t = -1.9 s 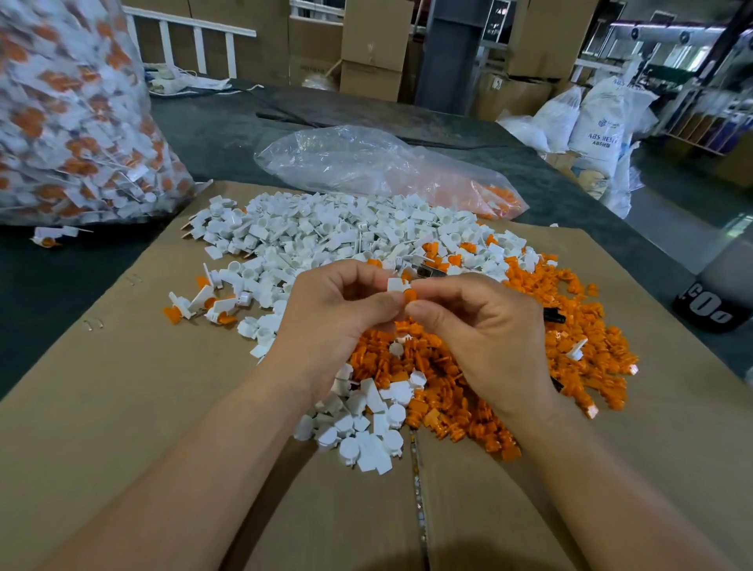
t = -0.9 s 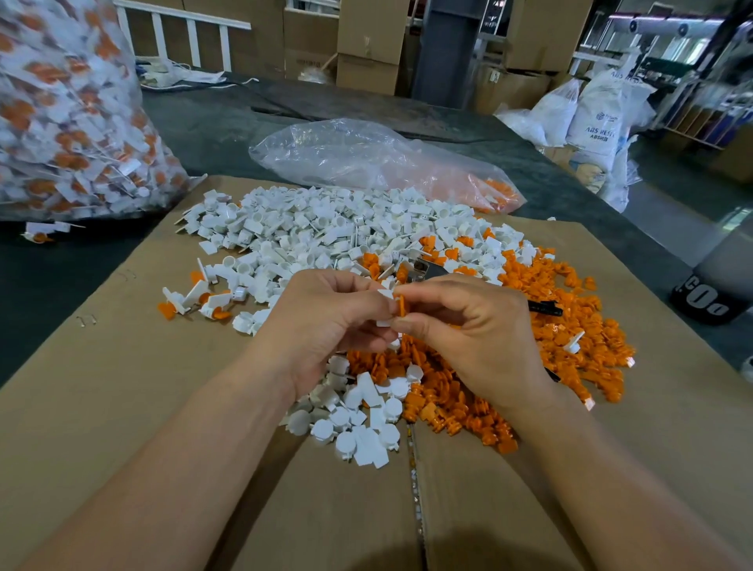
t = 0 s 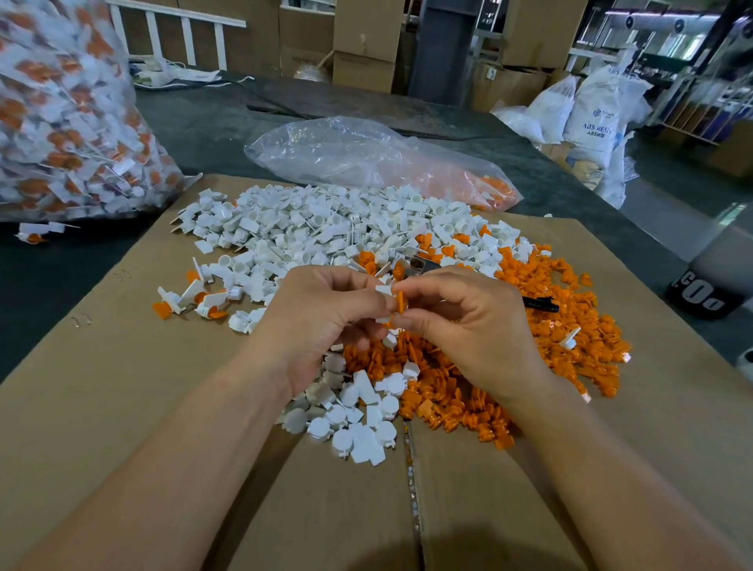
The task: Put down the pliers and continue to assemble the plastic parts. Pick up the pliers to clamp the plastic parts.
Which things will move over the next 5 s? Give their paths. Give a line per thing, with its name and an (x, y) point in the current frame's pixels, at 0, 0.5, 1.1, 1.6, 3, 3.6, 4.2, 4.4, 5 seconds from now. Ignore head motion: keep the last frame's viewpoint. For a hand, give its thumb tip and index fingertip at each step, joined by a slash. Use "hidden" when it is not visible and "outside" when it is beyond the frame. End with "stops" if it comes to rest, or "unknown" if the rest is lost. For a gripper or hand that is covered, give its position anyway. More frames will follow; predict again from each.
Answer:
pliers with red and black wrapped handles: (426, 267) (426, 267) (426, 267) (452, 287) (450, 257) (422, 267) (414, 274) (410, 275) (416, 271)
white plastic part: (384, 290) (383, 287) (384, 288) (373, 281) (346, 250) (352, 250) (345, 253) stops
orange plastic part: (400, 301) (399, 300) (398, 300) (389, 290) (364, 247) (368, 247) (360, 253) (357, 256) (359, 250)
left hand: (394, 310)/(391, 308) (394, 306)/(391, 307) (394, 305)/(391, 306) (385, 296)/(378, 297) (362, 254)/(354, 257) (363, 252)/(360, 255) (357, 257)/(354, 260) (355, 259)/(352, 264) (356, 254)/(352, 257)
right hand: (391, 309)/(387, 275) (392, 315)/(399, 256) (392, 310)/(390, 281) (441, 303)/(453, 255) (471, 286)/(472, 248) (431, 296)/(439, 259) (415, 306)/(446, 309) (420, 310)/(442, 308) (409, 303)/(439, 294)

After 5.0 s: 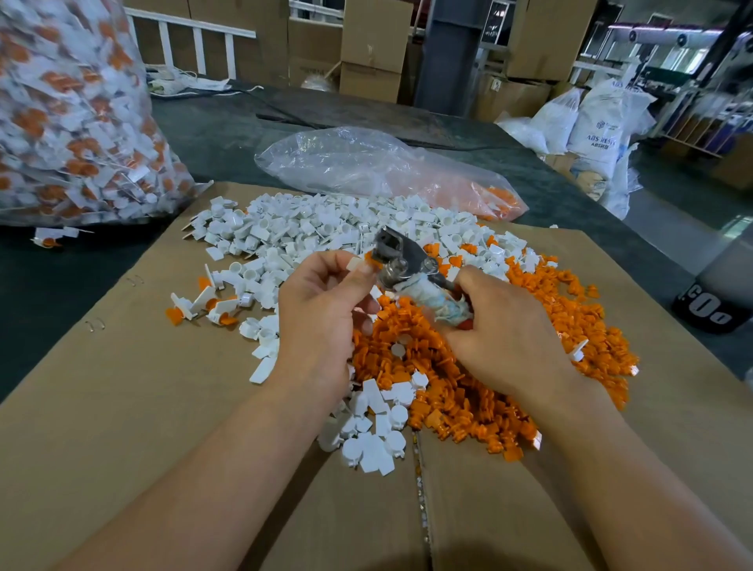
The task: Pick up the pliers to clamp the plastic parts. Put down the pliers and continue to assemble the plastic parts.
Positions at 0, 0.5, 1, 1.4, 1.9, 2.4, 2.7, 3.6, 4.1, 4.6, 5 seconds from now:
pliers with red and black wrapped handles: (426, 281) (456, 280) (456, 295) (455, 297) (450, 295) (443, 278) stops
white plastic part: (356, 264) (252, 260) (155, 256) stops
orange plastic part: (372, 260) (260, 263) (154, 265) stops
white plastic part: hidden hidden hidden hidden hidden (389, 289) (402, 296) (409, 310) (407, 309) (407, 304) (403, 296)
left hand: (367, 264)/(364, 267) (220, 254)/(229, 254) (339, 255)/(342, 262) (345, 303)/(352, 284) (365, 301)/(384, 287) (381, 285)/(396, 270) (398, 298)/(411, 268) (411, 321)/(418, 301) (412, 325)/(420, 281) (421, 319)/(416, 290) (413, 306)/(406, 287)
right hand: (418, 313)/(448, 305) (447, 307)/(485, 285) (441, 325)/(479, 283) (437, 331)/(475, 278) (448, 283)/(455, 270) (409, 336)/(407, 328) (419, 305)/(421, 303) (420, 313)/(415, 314) (415, 310)/(414, 307) (419, 307)/(408, 304) (413, 306)/(407, 278)

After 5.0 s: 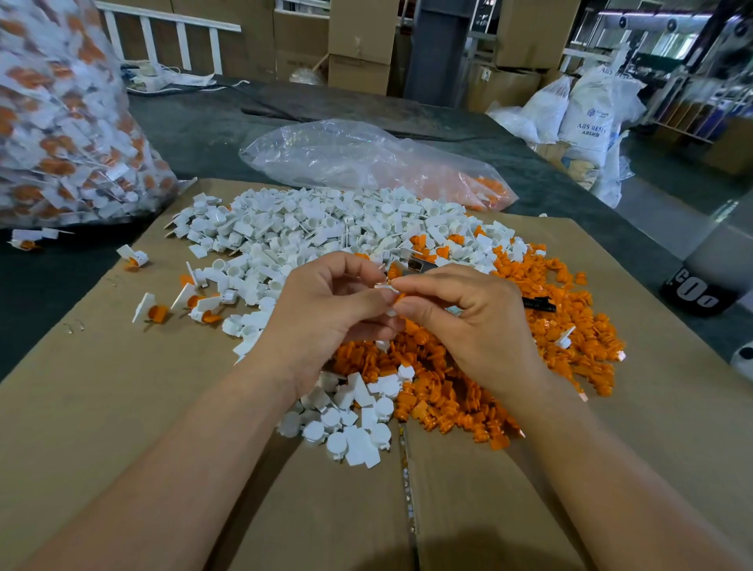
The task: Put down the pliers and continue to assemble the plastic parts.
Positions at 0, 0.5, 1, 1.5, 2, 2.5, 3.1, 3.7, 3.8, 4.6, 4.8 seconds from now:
left hand: (396, 298)/(389, 279) (387, 298)/(393, 274) (394, 308)/(390, 287) (389, 301)/(387, 289) (389, 303)/(382, 289) (389, 307)/(388, 297) (390, 306)/(385, 295) (390, 310)/(389, 298) stops
right hand: (396, 297)/(389, 269) (385, 305)/(384, 265) (390, 301)/(389, 260) (382, 313)/(389, 258) (379, 315)/(384, 269) (386, 314)/(379, 277) (381, 313)/(380, 271) (388, 307)/(386, 267) (387, 307)/(385, 265) (386, 309)/(392, 258) (382, 311)/(382, 266)

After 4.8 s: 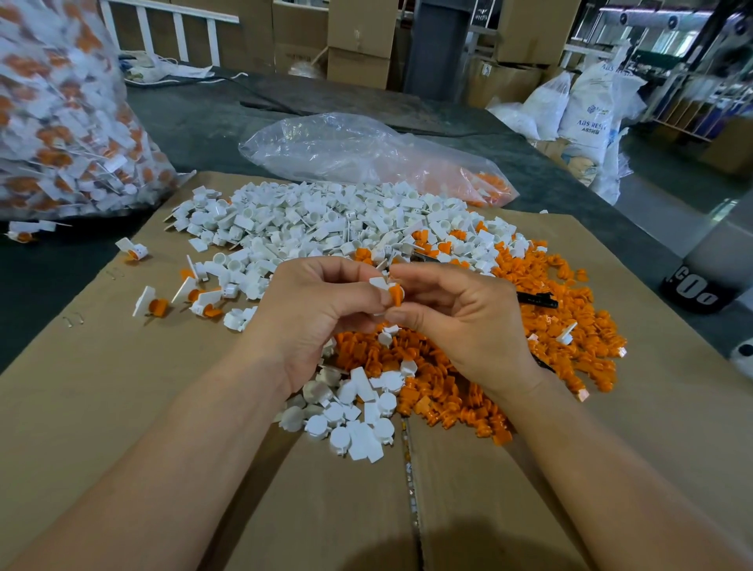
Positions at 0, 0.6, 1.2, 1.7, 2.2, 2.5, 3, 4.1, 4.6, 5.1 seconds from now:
right hand: (386, 306)/(386, 260) (388, 313)/(387, 279) (389, 303)/(382, 270) (386, 305)/(381, 262) (387, 308)/(397, 255) (386, 310)/(390, 262) (384, 309)/(389, 261) (380, 321)/(397, 274) (381, 313)/(385, 279) (384, 320)/(382, 270)

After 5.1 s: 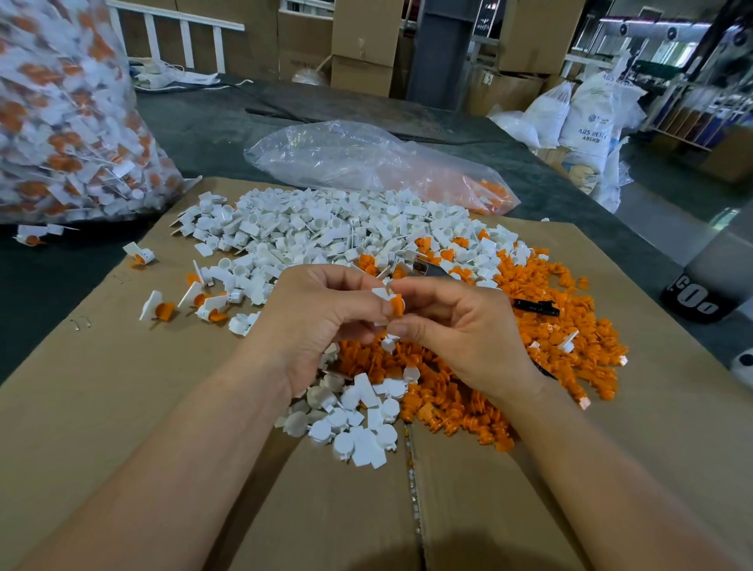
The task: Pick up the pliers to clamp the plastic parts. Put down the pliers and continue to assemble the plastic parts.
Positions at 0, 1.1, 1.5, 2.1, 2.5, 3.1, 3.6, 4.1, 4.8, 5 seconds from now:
pliers with red and black wrapped handles: (429, 271) (457, 264) (464, 239) (422, 266) (420, 274) (407, 281) (441, 257) (453, 277) (445, 289) (444, 287)
white plastic part: (382, 293) (367, 275) (359, 265) (352, 255) (352, 256) (343, 262) (287, 239) (237, 255) (168, 276) (168, 276)
orange plastic part: (398, 305) (385, 277) (377, 264) (369, 251) (369, 251) (357, 262) (296, 230) (198, 278) stops
left hand: (394, 315)/(392, 304) (384, 293)/(375, 277) (381, 274)/(368, 265) (370, 262)/(366, 258) (371, 263)/(365, 258) (360, 268)/(357, 263) (308, 233)/(319, 246) (212, 243)/(233, 234) (344, 281)/(342, 255) (331, 285)/(349, 271)
right hand: (389, 327)/(387, 278) (483, 302)/(493, 242) (465, 271)/(479, 248) (430, 299)/(437, 248) (427, 311)/(437, 295) (423, 315)/(439, 309) (436, 298)/(468, 271) (442, 312)/(478, 269) (439, 322)/(474, 267) (441, 284)/(459, 250)

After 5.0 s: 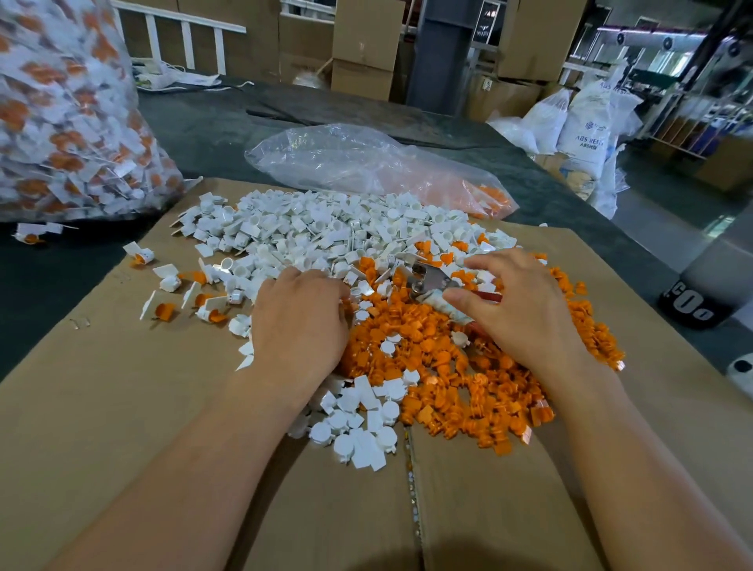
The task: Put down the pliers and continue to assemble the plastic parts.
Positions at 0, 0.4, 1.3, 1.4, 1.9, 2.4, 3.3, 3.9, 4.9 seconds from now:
pliers with red and black wrapped handles: (445, 291) (434, 274) stops
white plastic part: hidden (372, 283) (388, 300) (383, 298) (403, 296) (399, 291) (410, 299) (396, 289) (389, 300)
orange plastic part: hidden hidden (422, 289) (423, 293) (410, 286) (411, 285) (424, 302) (413, 294) (404, 305)
left hand: (332, 287)/(349, 274) (364, 266)/(375, 252) (381, 294)/(384, 289) (375, 293)/(380, 288) (406, 304)/(407, 280) (409, 302)/(407, 271) (417, 317)/(421, 285) (404, 294)/(419, 279) (395, 315)/(398, 306)
right hand: (441, 287)/(460, 254) (385, 324)/(384, 309) (415, 287)/(419, 292) (414, 292)/(419, 295) (405, 289)/(409, 286) (410, 292)/(410, 290) (412, 298)/(419, 309) (402, 296)/(411, 308) (402, 308)/(399, 269)

